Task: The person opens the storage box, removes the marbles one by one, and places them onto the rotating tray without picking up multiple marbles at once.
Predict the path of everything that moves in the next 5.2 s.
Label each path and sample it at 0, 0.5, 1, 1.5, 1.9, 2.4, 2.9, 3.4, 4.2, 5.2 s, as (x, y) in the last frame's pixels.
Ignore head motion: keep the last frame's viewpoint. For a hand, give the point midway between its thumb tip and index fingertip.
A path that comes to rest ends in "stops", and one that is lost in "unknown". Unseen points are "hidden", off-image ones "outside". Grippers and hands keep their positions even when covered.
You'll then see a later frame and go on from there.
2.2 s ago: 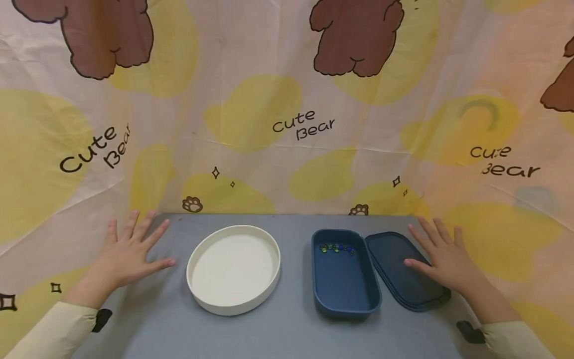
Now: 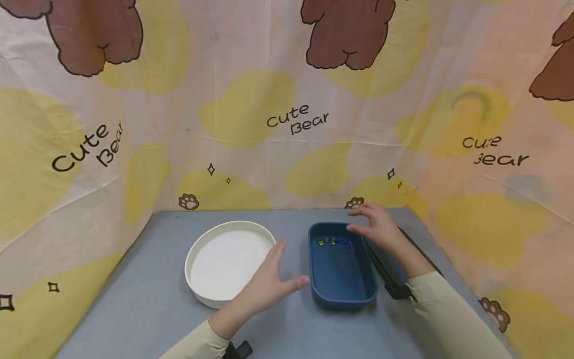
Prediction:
yellow glass marble: (320, 242) (320, 242) (320, 242) (320, 242) (320, 242) (320, 243) (322, 245) (320, 243) (324, 231) (314, 221)
left hand: (294, 257) (316, 275) (317, 282) (318, 278) (317, 278) (317, 279) (316, 279) (317, 279) (281, 259) (190, 271)
right hand: (345, 222) (335, 225) (327, 229) (319, 238) (318, 243) (319, 245) (318, 246) (317, 243) (320, 233) (310, 223)

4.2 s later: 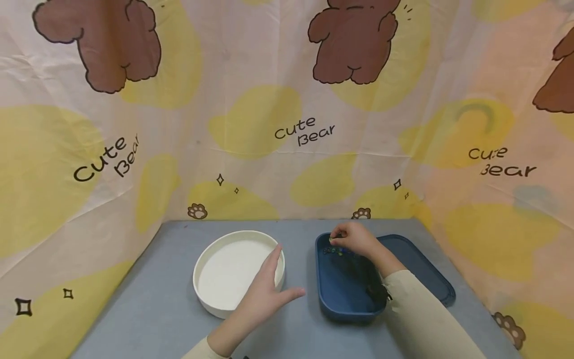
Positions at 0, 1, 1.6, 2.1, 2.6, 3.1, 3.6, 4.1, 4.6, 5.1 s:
yellow glass marble: (331, 239) (321, 230) (296, 232) (273, 230) (254, 233) (242, 236) (239, 261) stops
left hand: (289, 266) (199, 277) (191, 281) (194, 285) stops
right hand: (327, 242) (317, 231) (293, 232) (270, 231) (252, 234) (240, 238) (248, 232) (283, 222) (315, 233) (322, 246)

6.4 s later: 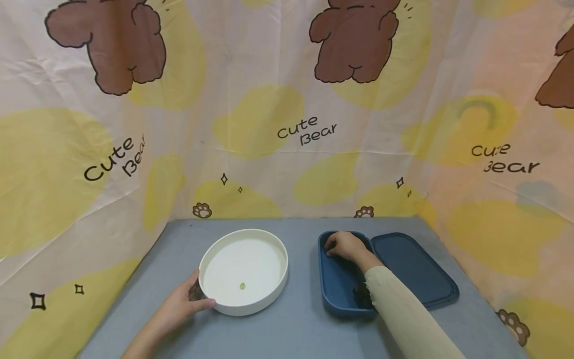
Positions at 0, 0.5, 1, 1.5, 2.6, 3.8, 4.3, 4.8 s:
blue-gray glass marble: (327, 251) (326, 248) (324, 236) (309, 228) (261, 230) (218, 293) stops
right hand: (323, 253) (323, 249) (320, 236) (305, 228) (260, 232) (295, 227) (317, 231) (325, 242)

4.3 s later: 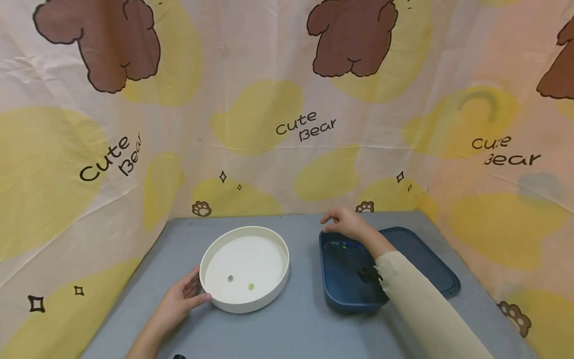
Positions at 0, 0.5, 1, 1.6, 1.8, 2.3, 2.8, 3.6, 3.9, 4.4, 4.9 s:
reddish glass marble: (331, 243) (331, 243) (331, 243) (331, 243) (331, 243) (330, 248) (330, 245) (338, 234) (336, 232) (328, 225) (318, 221)
right hand: (317, 227) (326, 239) (326, 244) (326, 247) (326, 247) (327, 250) (326, 246) (334, 235) (333, 233) (324, 226) (313, 222)

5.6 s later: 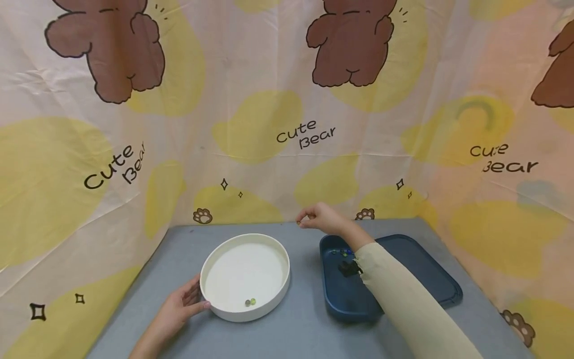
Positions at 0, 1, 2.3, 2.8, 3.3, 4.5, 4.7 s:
reddish glass marble: (299, 223) (266, 233) (236, 302) stops
right hand: (294, 225) (262, 234) (280, 242) (318, 236) (329, 247) (330, 254) (330, 253)

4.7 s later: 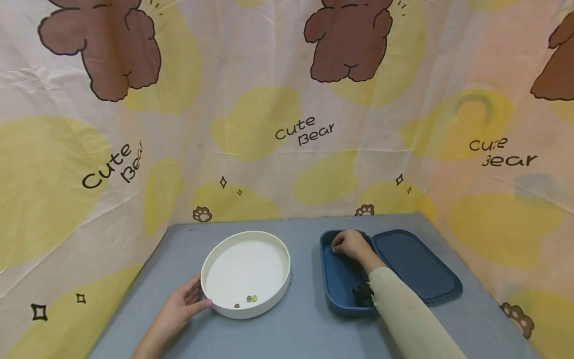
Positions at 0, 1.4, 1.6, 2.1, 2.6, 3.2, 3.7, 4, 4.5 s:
green glass marble: (334, 249) (335, 237) (331, 233) (318, 232) (299, 232) (280, 229) (266, 232) (262, 234) (260, 258)
right hand: (330, 249) (331, 236) (329, 233) (313, 233) (295, 234) (276, 231) (261, 235) stops

